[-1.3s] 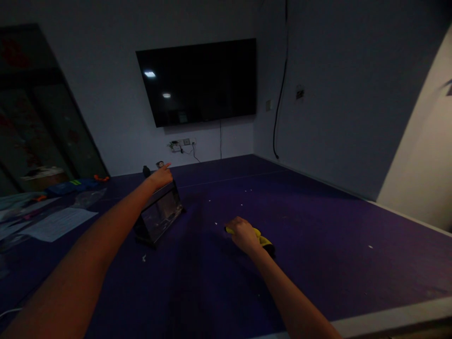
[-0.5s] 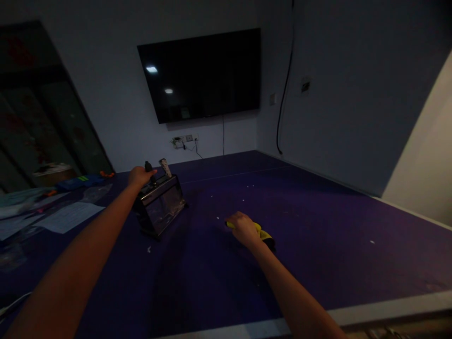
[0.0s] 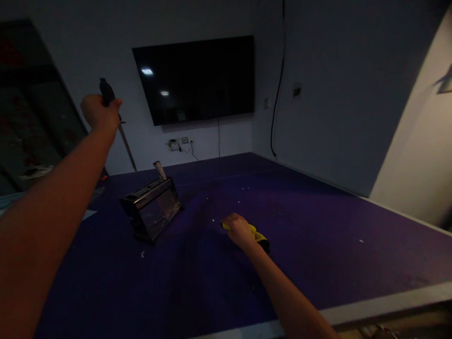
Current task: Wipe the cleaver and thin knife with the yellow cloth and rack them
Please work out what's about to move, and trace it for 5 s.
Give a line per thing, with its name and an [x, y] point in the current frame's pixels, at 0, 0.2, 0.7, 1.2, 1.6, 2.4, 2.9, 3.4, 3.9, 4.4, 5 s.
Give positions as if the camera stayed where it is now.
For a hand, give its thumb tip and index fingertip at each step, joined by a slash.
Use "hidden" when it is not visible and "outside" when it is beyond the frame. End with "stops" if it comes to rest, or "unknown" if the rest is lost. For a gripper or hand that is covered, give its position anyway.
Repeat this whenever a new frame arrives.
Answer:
black-handled thin knife: [160, 160] [171, 147] [222, 226] [227, 222] [225, 228] [220, 216] [223, 213] [227, 215] [230, 221] [228, 223] [220, 217]
yellow cloth with black trim: [255, 235] [255, 235] [236, 226] [237, 228] [234, 228] [230, 245] [230, 243] [235, 239] [239, 235] [237, 236] [229, 243]
right hand: [232, 231]/[220, 225] [232, 228]/[221, 215] [232, 211]/[229, 221] [229, 216]/[234, 216] [229, 212]/[232, 213] [218, 225]/[218, 228] [221, 219]/[219, 223] [226, 214]/[224, 218] [232, 210]/[230, 213] [230, 211]/[227, 213] [218, 220]/[217, 218]

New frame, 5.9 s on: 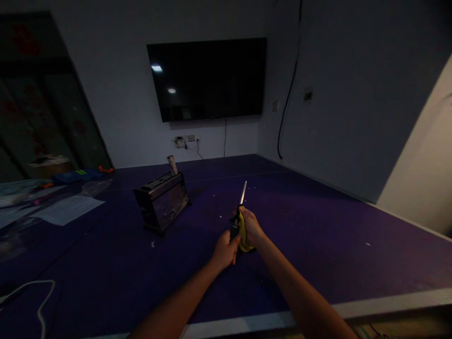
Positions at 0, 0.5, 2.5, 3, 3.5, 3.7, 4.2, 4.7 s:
black-handled thin knife: [238, 217] [243, 220] [255, 238] [253, 237] [252, 234] [249, 233] [243, 222] [235, 213]
yellow cloth with black trim: [244, 234] [249, 230] hidden [264, 224] [260, 224] [256, 227] [249, 229] [244, 235]
left hand: [241, 235]/[238, 240] [244, 241]/[240, 246] [252, 258]/[249, 261] [252, 257]/[248, 261] [252, 252]/[247, 258] [250, 250]/[246, 255] [245, 243]/[241, 248] [239, 236]/[237, 240]

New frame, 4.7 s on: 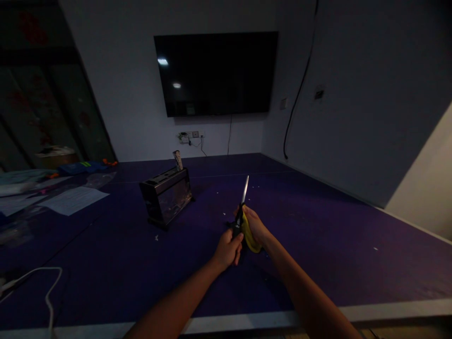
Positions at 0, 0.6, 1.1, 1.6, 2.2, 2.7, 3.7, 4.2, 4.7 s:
black-handled thin knife: [240, 211] [235, 207] [232, 204] [215, 205] [167, 145] [120, 142] [129, 150] [144, 142] [166, 169]
left hand: [244, 234]/[242, 238] [239, 230]/[238, 233] [235, 228]/[235, 228] [222, 220]/[222, 226] [163, 166]/[160, 170] [111, 129]/[107, 136] [116, 138]/[120, 145] [141, 127]/[148, 132] [168, 162]/[170, 166]
right hand: [242, 207]/[238, 212] [234, 212]/[232, 219] [232, 212]/[234, 220] [238, 212]/[240, 218] stops

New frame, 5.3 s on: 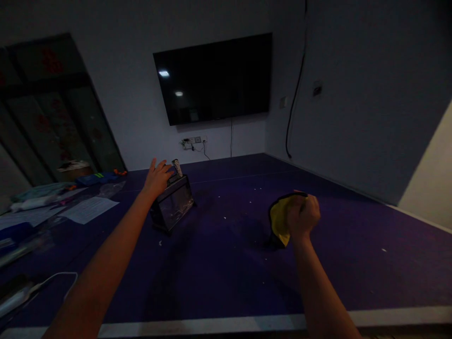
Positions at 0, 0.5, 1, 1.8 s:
black-handled thin knife: [166, 175] [165, 173] [165, 173] [203, 160]
yellow cloth with black trim: [282, 219] [308, 241] [307, 236] [307, 236]
dark knife rack: [173, 203] [175, 201] [171, 200] [200, 190]
left hand: [168, 178]/[176, 176] [163, 184]/[139, 188] [165, 190]/[148, 184] [177, 177]/[171, 168]
right hand: [299, 199]/[293, 195] [303, 213]/[301, 219] [286, 203]/[284, 198] [228, 186]/[234, 161]

